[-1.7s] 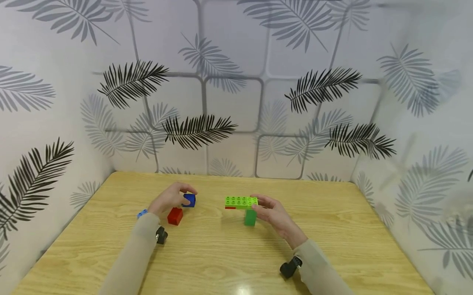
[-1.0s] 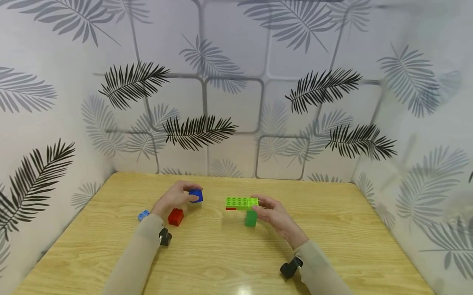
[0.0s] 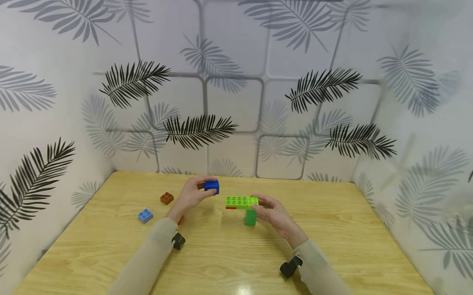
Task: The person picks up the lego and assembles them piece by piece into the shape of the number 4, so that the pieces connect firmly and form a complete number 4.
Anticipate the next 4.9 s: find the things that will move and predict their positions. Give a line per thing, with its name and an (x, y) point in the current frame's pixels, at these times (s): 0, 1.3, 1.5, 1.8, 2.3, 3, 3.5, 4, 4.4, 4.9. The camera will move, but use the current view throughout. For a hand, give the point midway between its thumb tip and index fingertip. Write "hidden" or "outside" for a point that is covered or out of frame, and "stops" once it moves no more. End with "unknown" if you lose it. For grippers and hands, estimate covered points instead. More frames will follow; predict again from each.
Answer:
dark blue lego brick: (212, 187) (233, 188) (238, 189) (243, 192) (247, 193) (252, 194) stops
lime lego plate with green and red bricks underneath: (242, 202) (243, 203) (244, 202) (246, 204) (248, 206) (250, 211) stops
left hand: (220, 182) (238, 184) (242, 186) (248, 186) (252, 188) (258, 189) stops
right hand: (252, 196) (252, 195) (252, 196) (253, 195) (253, 195) (254, 195) (255, 197) (257, 195) (259, 188) (256, 188)

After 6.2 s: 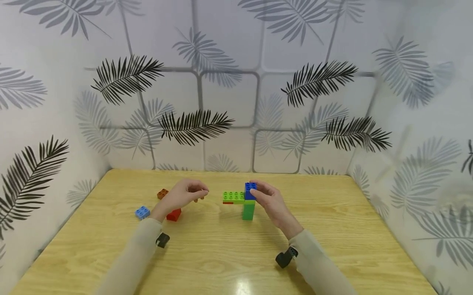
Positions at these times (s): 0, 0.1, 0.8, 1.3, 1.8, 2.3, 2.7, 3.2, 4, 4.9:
red lego brick: (174, 215) (174, 215) (174, 215) (173, 211) (179, 204) (196, 195) (204, 188) (214, 184) (226, 189) (228, 192)
left hand: (212, 189) (208, 189) (187, 200) (187, 206) (189, 200) (205, 191) (212, 184) (220, 180) (231, 185) (231, 190)

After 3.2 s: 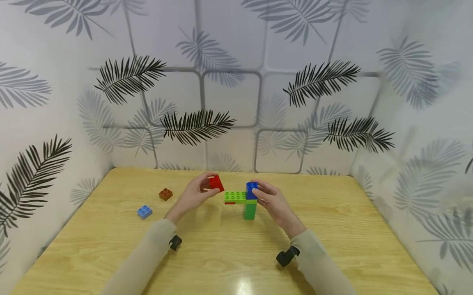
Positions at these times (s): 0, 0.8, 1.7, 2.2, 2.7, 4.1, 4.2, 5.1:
red lego brick: (216, 184) (228, 189) stops
left hand: (222, 180) (232, 184) (233, 190) (234, 190) (224, 187) (179, 186) (178, 187) (182, 190)

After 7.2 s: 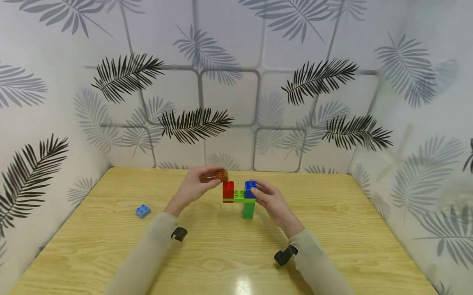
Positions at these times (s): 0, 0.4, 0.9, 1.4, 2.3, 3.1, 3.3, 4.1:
brown lego brick: (222, 175) (232, 176) (239, 174) (246, 176) (250, 181) stops
left hand: (224, 173) (233, 173) (240, 172) (246, 175) (250, 179) (252, 179) (252, 181) (245, 179)

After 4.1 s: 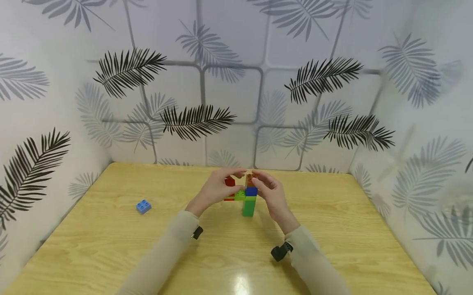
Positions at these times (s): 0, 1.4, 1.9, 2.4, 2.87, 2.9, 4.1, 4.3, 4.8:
light blue lego brick: (143, 206) (143, 206) (143, 206) (143, 206) (144, 207) (144, 207) (162, 197) (172, 192) (185, 186)
left hand: (246, 177) (192, 183) (170, 190) (157, 198) (155, 203) (155, 203) (173, 193) (182, 188) (195, 182)

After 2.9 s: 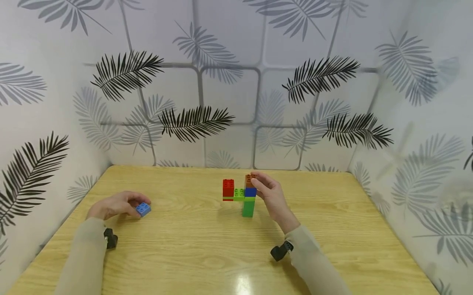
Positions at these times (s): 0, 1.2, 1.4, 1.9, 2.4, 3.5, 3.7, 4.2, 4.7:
light blue lego brick: (143, 209) (161, 199) (171, 193) (184, 187) (204, 181) (227, 180) stops
left hand: (155, 205) (173, 195) (182, 189) (194, 183) (210, 178) (230, 177) (231, 177) (232, 179) (232, 182)

